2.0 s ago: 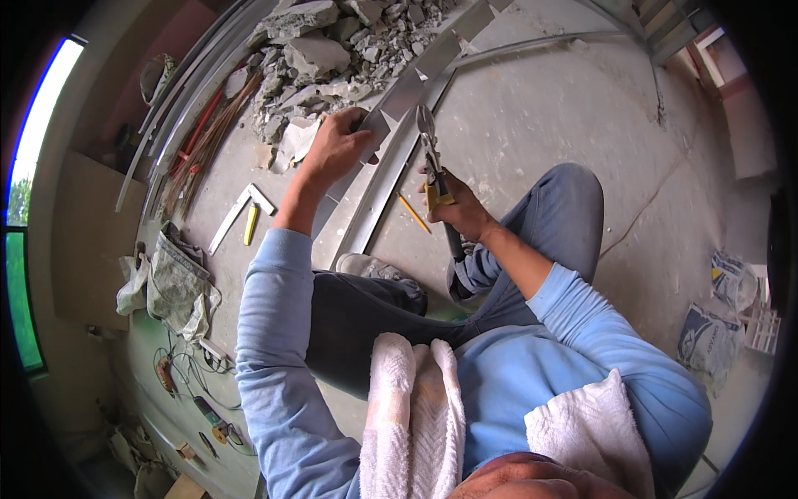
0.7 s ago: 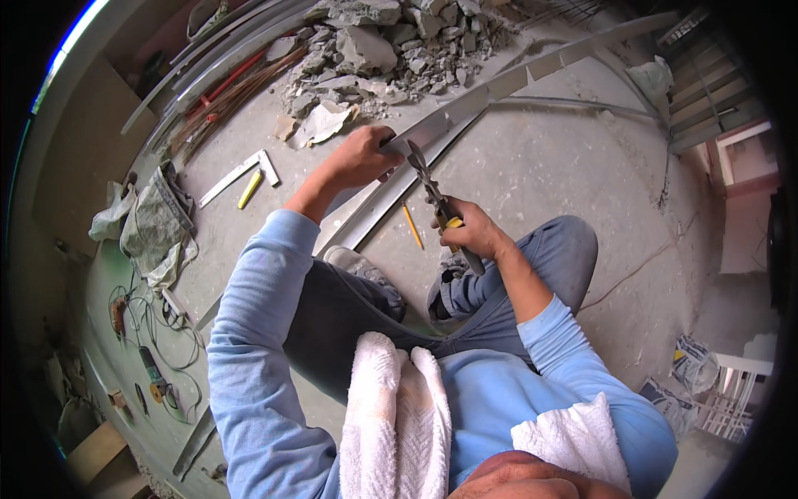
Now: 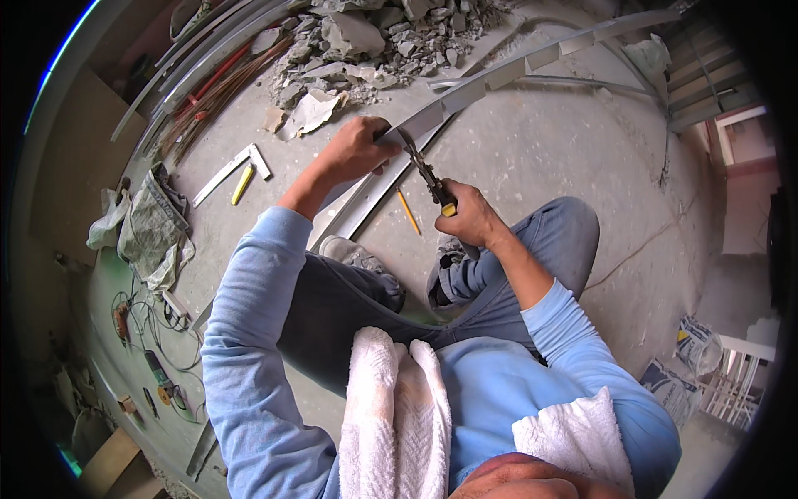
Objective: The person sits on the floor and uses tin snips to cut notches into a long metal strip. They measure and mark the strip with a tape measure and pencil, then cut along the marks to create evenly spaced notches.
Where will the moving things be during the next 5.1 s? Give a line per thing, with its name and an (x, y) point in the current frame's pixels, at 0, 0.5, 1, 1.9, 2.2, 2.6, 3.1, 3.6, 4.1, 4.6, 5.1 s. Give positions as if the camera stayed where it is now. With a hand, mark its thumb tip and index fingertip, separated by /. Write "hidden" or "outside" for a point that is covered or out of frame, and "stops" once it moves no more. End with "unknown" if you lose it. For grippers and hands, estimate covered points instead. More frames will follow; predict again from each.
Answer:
long notched metal strip: (409, 127) (411, 129) (410, 117) (417, 112) (416, 113) (414, 119) stops
left hand: (397, 149)/(391, 147) (397, 148)/(390, 149) (401, 134)/(392, 132) (411, 126)/(397, 130) (414, 131)/(400, 130) (415, 131)/(404, 135) (415, 132)/(405, 132) (418, 134)/(406, 138) (416, 135)/(407, 137) stops
right hand: (441, 218)/(445, 202) (434, 221)/(438, 201) (422, 232)/(424, 199) (419, 211)/(427, 179) (419, 212)/(425, 170) (421, 214)/(429, 178) (422, 213)/(431, 187) stops

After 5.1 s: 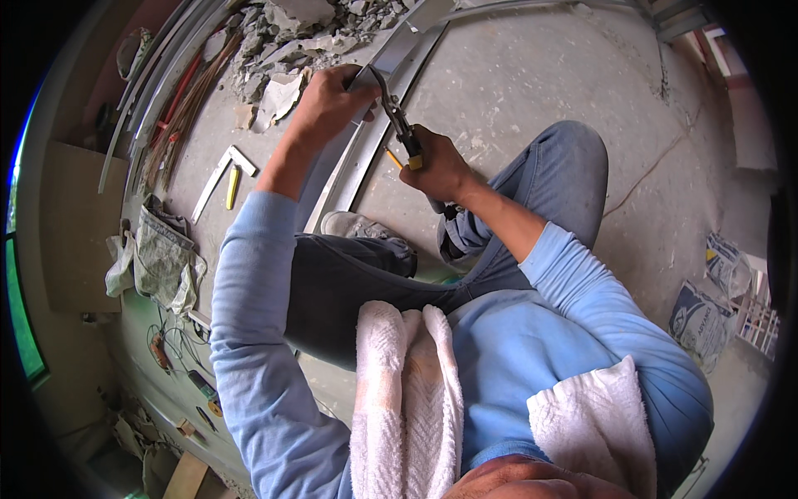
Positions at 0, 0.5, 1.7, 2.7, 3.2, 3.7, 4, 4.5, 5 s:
tin snips with yellow and black handles: (404, 132) (411, 131) (422, 34) (425, 146) (430, 154) (407, 192) (402, 194) (397, 185) (398, 186)
long notched metal strip: (369, 76) (354, 66) (412, 3) (343, 139) (333, 195) (340, 154) (337, 162) (354, 151) (356, 156)
left hand: (378, 91)/(373, 91) (345, 89)/(344, 82) (314, 72)/(310, 85) (245, 230)/(243, 243) (268, 261)/(265, 265) (343, 150)/(349, 152) (350, 164)/(346, 162) (376, 141)/(365, 151) (380, 149)/(365, 156)
right hand: (405, 170)/(415, 147) (401, 172)/(406, 129) (419, 13)/(420, 3) (419, 149)/(417, 145) (425, 157)/(420, 155) (404, 214)/(403, 201) (398, 216)/(398, 203) (393, 209)/(398, 193) (395, 207)/(401, 192)

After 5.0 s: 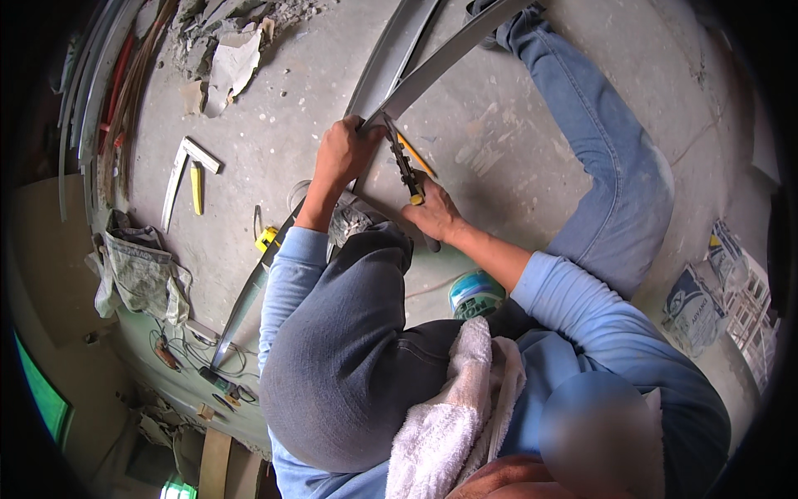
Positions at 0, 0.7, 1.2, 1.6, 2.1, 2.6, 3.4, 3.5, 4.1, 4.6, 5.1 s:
tin snips with yellow and black handles: (408, 176) (408, 175) (408, 168) (409, 169) (407, 167) (409, 163) (432, 173) (432, 170) (452, 136) stops
long notched metal strip: (349, 141) (357, 144) (357, 137) (358, 139) (356, 138) (355, 135) (337, 179) (327, 197) (323, 199) (311, 194) (313, 183)
left hand: (382, 131)/(361, 138) (387, 133)/(368, 137) (386, 129)/(366, 135) (389, 132)/(368, 138) (388, 128)/(366, 137) (388, 124)/(364, 134) (366, 124)/(374, 133) (343, 139)/(354, 153) (258, 275)/(247, 262) (264, 273)/(262, 275) (268, 266)/(267, 269)
right hand: (406, 207)/(411, 181) (405, 205)/(411, 175) (404, 202)/(412, 177) (405, 200)/(411, 176) (403, 200)/(410, 176) (406, 193)/(412, 173) (425, 198)/(427, 193) (429, 192)/(429, 184) (436, 94)/(460, 56) (427, 61)/(431, 49) (428, 52)/(435, 40)

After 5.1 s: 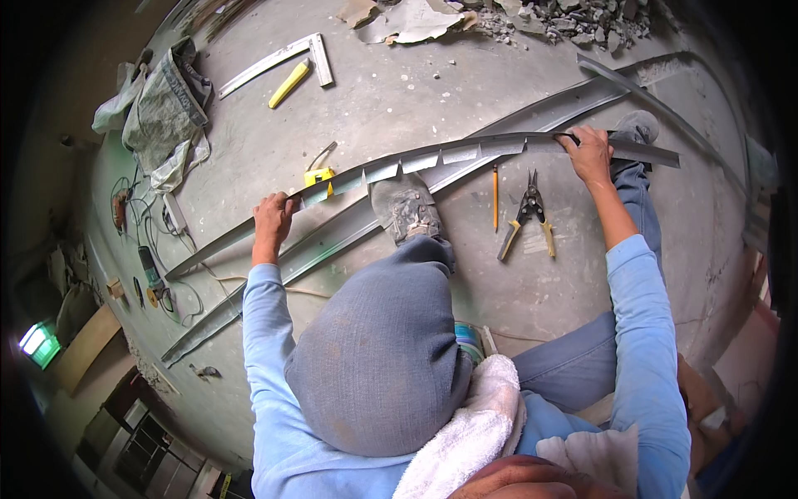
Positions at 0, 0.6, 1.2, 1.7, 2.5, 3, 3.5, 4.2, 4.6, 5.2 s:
long notched metal strip: (400, 163) (410, 160) (422, 156) (428, 152) (432, 151) (431, 154) (434, 150) (434, 152) (449, 148) (447, 149)
left hand: (291, 201)/(287, 202) (299, 197)/(294, 197) (310, 195)/(303, 195) (314, 200)/(308, 198) (323, 203)/(317, 200) (327, 208)/(320, 205) (333, 204)/(326, 196) (339, 204)/(330, 197) (468, 135)/(449, 119) (485, 133)/(480, 133)
right hand: (559, 139)/(568, 135) (570, 139)/(579, 133) (513, 136)/(516, 116) (512, 128)/(515, 125) (495, 129)/(498, 125) (493, 130)/(497, 126) (492, 128)/(495, 129) (502, 125)/(499, 122) (504, 131)/(503, 128) (500, 131)/(500, 129)

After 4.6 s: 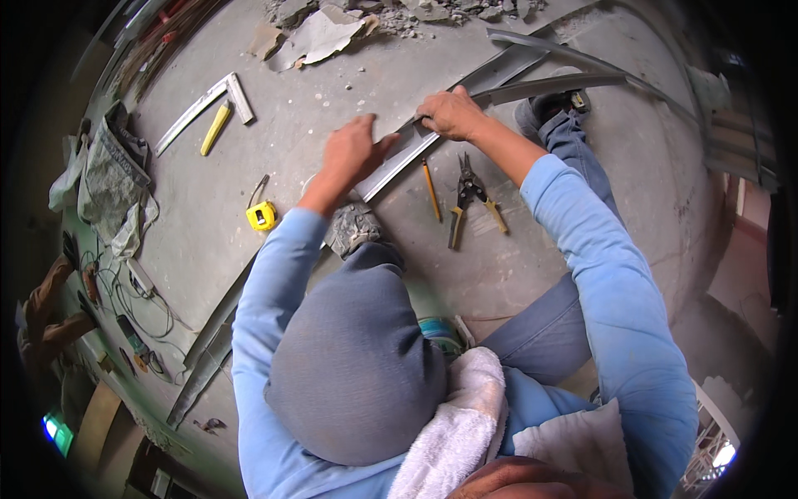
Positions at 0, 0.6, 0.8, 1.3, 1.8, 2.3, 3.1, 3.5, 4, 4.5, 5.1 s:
long notched metal strip: (375, 153) (373, 155) (372, 155) (372, 154) (372, 153) (349, 174) (331, 198) (357, 159) (367, 154) (363, 161) (356, 159)
left hand: (388, 137)/(368, 126) (406, 130)/(402, 131) (401, 132)/(401, 131) (395, 135)/(385, 141) (398, 134)/(386, 139) (318, 156)/(311, 162) (287, 242)/(280, 242) (276, 237)/(270, 233) (293, 228)/(288, 232) (325, 202)/(316, 216) (326, 195)/(316, 208)
right hand: (425, 123)/(424, 120) (421, 124)/(421, 122) (422, 122)/(421, 122) (426, 121)/(420, 119) (425, 120)/(423, 118) (428, 119)/(426, 114) (371, 163)/(372, 154) (368, 153)/(365, 150) (385, 140)/(384, 137) (422, 98)/(418, 78) (441, 225)/(492, 195)

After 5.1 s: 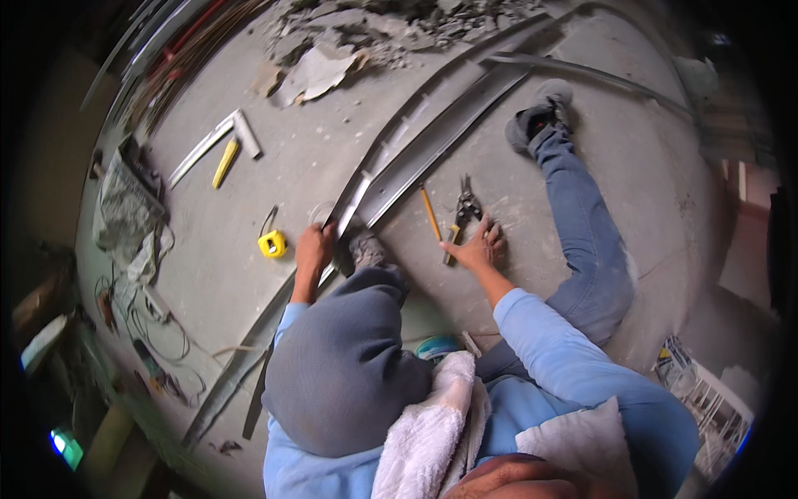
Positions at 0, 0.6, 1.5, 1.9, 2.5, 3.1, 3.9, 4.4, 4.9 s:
tin snips with yellow and black handles: (466, 215) (463, 210) (415, 242) (407, 238) (407, 236) (406, 236) (405, 233) (417, 258) (405, 254)
long notched metal strip: (358, 187) (356, 187) (367, 206) (367, 207) (367, 207) (367, 208) (367, 207) (371, 207) (377, 203)
left hand: (332, 223)/(324, 235) (327, 226)/(321, 231) (353, 220)/(343, 230) (354, 222)/(343, 230) (354, 222)/(344, 231) (354, 222)/(343, 231) (356, 222)/(346, 230) (366, 221)/(353, 224) (380, 213)/(359, 220)
right hand: (443, 246)/(490, 213) (456, 231)/(461, 216) (426, 264)/(419, 245) (420, 257)/(411, 239) (423, 257)/(415, 236) (419, 255)/(413, 234) (421, 253)/(420, 237) (421, 282)/(425, 252) (408, 280)/(413, 252)

